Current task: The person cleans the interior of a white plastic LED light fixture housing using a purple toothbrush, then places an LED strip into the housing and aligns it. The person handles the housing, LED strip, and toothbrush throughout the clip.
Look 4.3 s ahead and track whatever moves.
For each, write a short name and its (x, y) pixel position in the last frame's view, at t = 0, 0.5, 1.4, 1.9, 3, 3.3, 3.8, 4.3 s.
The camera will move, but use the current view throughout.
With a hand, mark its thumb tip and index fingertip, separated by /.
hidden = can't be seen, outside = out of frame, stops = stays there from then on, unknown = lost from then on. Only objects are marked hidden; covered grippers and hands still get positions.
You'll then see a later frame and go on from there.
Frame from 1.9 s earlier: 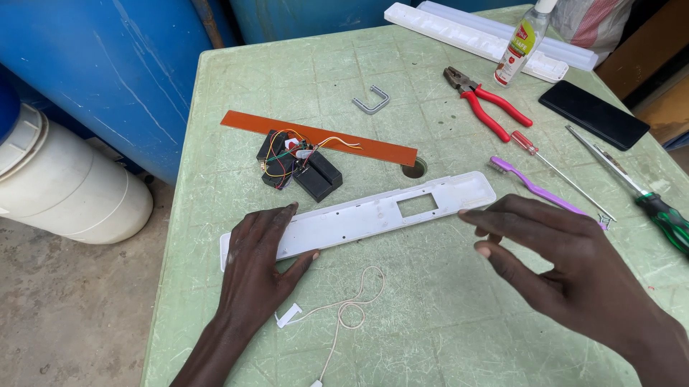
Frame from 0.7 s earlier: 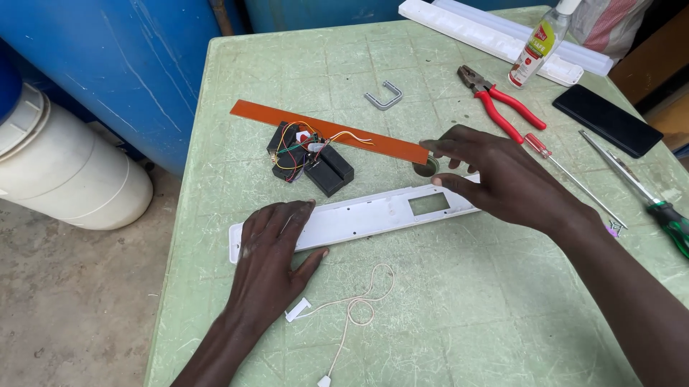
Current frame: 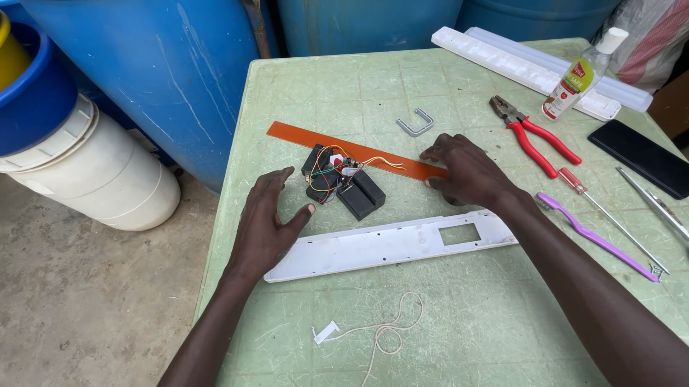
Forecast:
white plastic light housing with rectangular cutout: (394, 243) (394, 243) (403, 245) (398, 236) (346, 113) (368, 104) (368, 118) (369, 119)
left hand: (311, 209)/(292, 167) (290, 229)/(284, 193) (313, 279)/(312, 223) (307, 262)/(302, 205) (264, 126)/(249, 112) (262, 127)/(248, 113) (263, 125)/(261, 113) (261, 123)/(281, 132)
right hand: (432, 181)/(424, 159) (488, 201)/(480, 173) (513, 256)/(496, 207) (506, 259)/(486, 204) (406, 156)/(417, 130) (424, 144)/(435, 117) (429, 152)/(432, 122) (431, 141)/(433, 116)

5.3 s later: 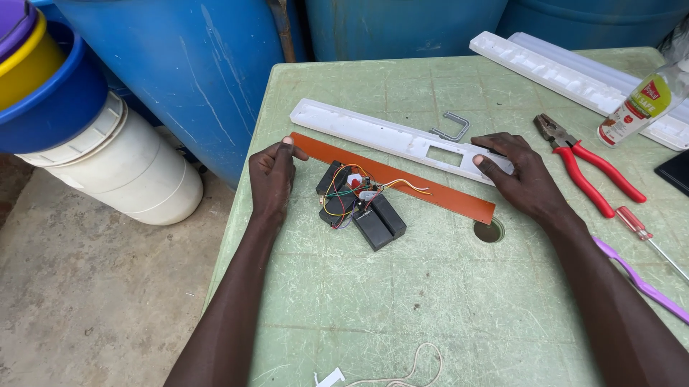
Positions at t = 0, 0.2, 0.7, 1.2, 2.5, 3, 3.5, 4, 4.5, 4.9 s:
white plastic light housing with rectangular cutout: (398, 140) (397, 138) (394, 138) (396, 139) (399, 140) (399, 140) (401, 125) (382, 130) stops
right hand: (476, 157)/(470, 139) (474, 160)/(470, 139) (477, 152)/(467, 138) (484, 146)/(474, 132) (471, 220)/(469, 195) (475, 216)/(475, 192) (499, 155)/(490, 146) (476, 176)/(476, 162) (634, 121)/(649, 108) (618, 116)/outside

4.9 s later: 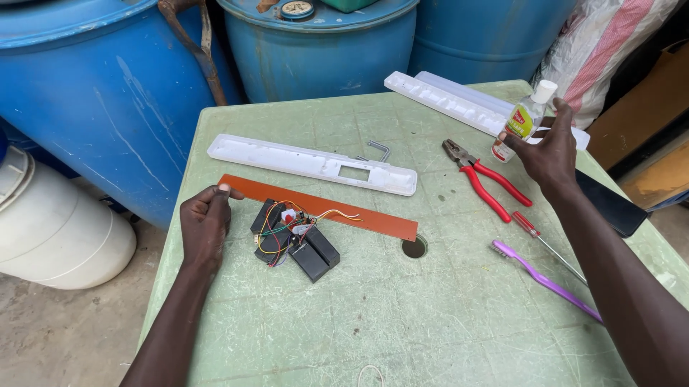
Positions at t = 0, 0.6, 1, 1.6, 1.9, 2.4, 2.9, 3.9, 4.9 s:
LED strip with orange backing: (319, 206) (319, 206) (319, 206) (318, 206) (317, 207) (318, 204) (317, 207) (315, 204) (288, 203)
clear sanitizer bottle with green label: (521, 123) (445, 85) (425, 92) stops
left hand: (225, 185)/(243, 199) (228, 185)/(244, 199) (230, 189)/(244, 197) (229, 189)/(245, 195) (227, 184)/(244, 197) (227, 189)/(243, 196) (227, 187)/(242, 194) (232, 186)/(235, 185) (194, 204)/(199, 206)
right hand: (504, 136)/(553, 101) (431, 95)/(443, 77) (410, 103)/(422, 83) (432, 119)/(462, 82) (436, 168)/(438, 143) (403, 237)/(393, 219) (402, 234)/(402, 220) (392, 219)/(382, 215) (360, 232)/(352, 192)

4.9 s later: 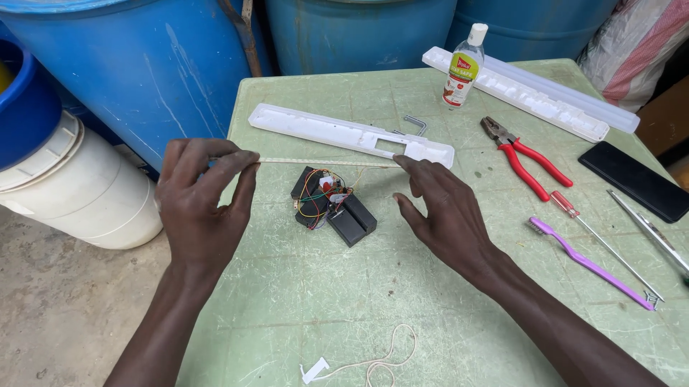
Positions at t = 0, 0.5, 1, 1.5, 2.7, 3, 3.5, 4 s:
white plastic light housing with rectangular cutout: (351, 135) (351, 135) (355, 135) (345, 123) (294, 121) (293, 122) (259, 143) (209, 232)
LED strip with orange backing: (336, 163) (366, 202) (384, 259) (398, 261) (395, 237) (394, 241) (347, 202) (344, 187)
left hand: (252, 158)/(259, 158) (325, 264)/(305, 250) (357, 146)/(369, 112) (350, 138)/(367, 109) (309, 113)/(293, 126) (309, 117)/(304, 134) (275, 133)/(275, 152) (217, 220)/(215, 201)
right hand: (400, 197)/(395, 158) (365, 214)/(354, 200) (398, 271)/(382, 242) (402, 271)/(410, 244) (409, 264)/(400, 233) (403, 255)/(397, 226) (342, 208)/(361, 198) (334, 190)/(351, 191)

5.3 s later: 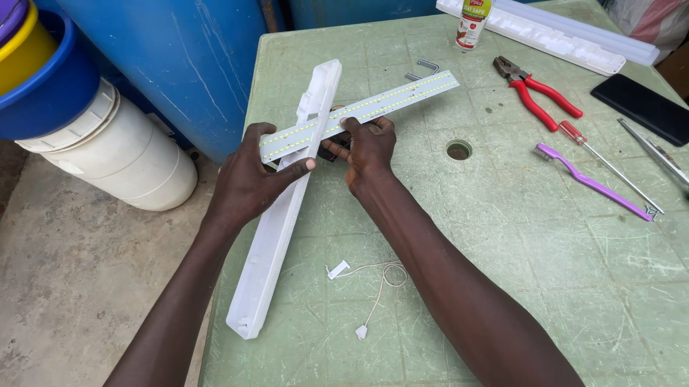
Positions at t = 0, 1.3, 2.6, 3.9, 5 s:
white plastic light housing with rectangular cutout: (289, 193) (370, 193) (405, 175) (404, 162) (403, 175)
LED strip with orange backing: (361, 114) (345, 126) (326, 171) (341, 190) (392, 168)
left hand: (312, 162)/(270, 133) (265, 174)/(262, 166) (256, 241)/(276, 224) (352, 186)/(337, 171) (384, 161)/(377, 146)
right hand: (342, 120)/(368, 116) (363, 159)/(362, 148) (384, 138)/(385, 132) (387, 122)/(383, 110) (396, 141)/(390, 133)

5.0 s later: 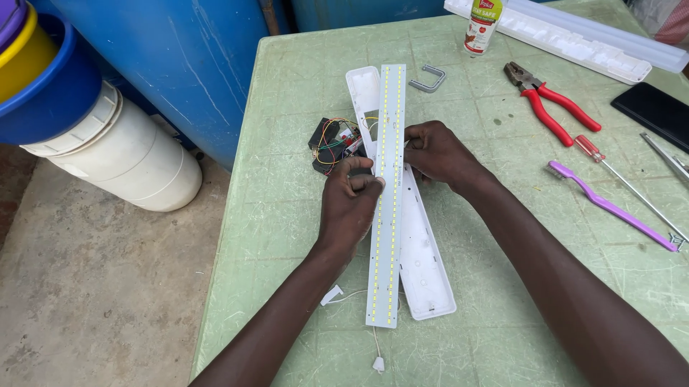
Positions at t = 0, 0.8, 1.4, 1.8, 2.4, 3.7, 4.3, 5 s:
white plastic light housing with rectangular cutout: (403, 193) (408, 197) (406, 194) (414, 185) (419, 161) (409, 140) (399, 139) (400, 140)
LED strip with orange backing: (389, 190) (413, 202) (430, 185) (429, 175) (436, 161) (413, 131) (416, 135) (413, 127)
black batteries with wired circuit board: (342, 147) (342, 147) (342, 147) (342, 147) (339, 152) (385, 199) stops
left hand: (380, 184)/(374, 166) (386, 185)/(385, 176) (418, 192)/(413, 189) (425, 196)/(423, 177) (336, 190)/(330, 108) (329, 174)/(288, 109) (323, 179)/(308, 131) (318, 178)/(303, 146)
right hand: (396, 158)/(389, 149) (397, 190)/(417, 163) (425, 177)/(430, 148) (418, 167)/(420, 142) (417, 173)/(422, 126) (418, 157)/(388, 108) (427, 151)/(400, 127) (423, 142)/(397, 120)

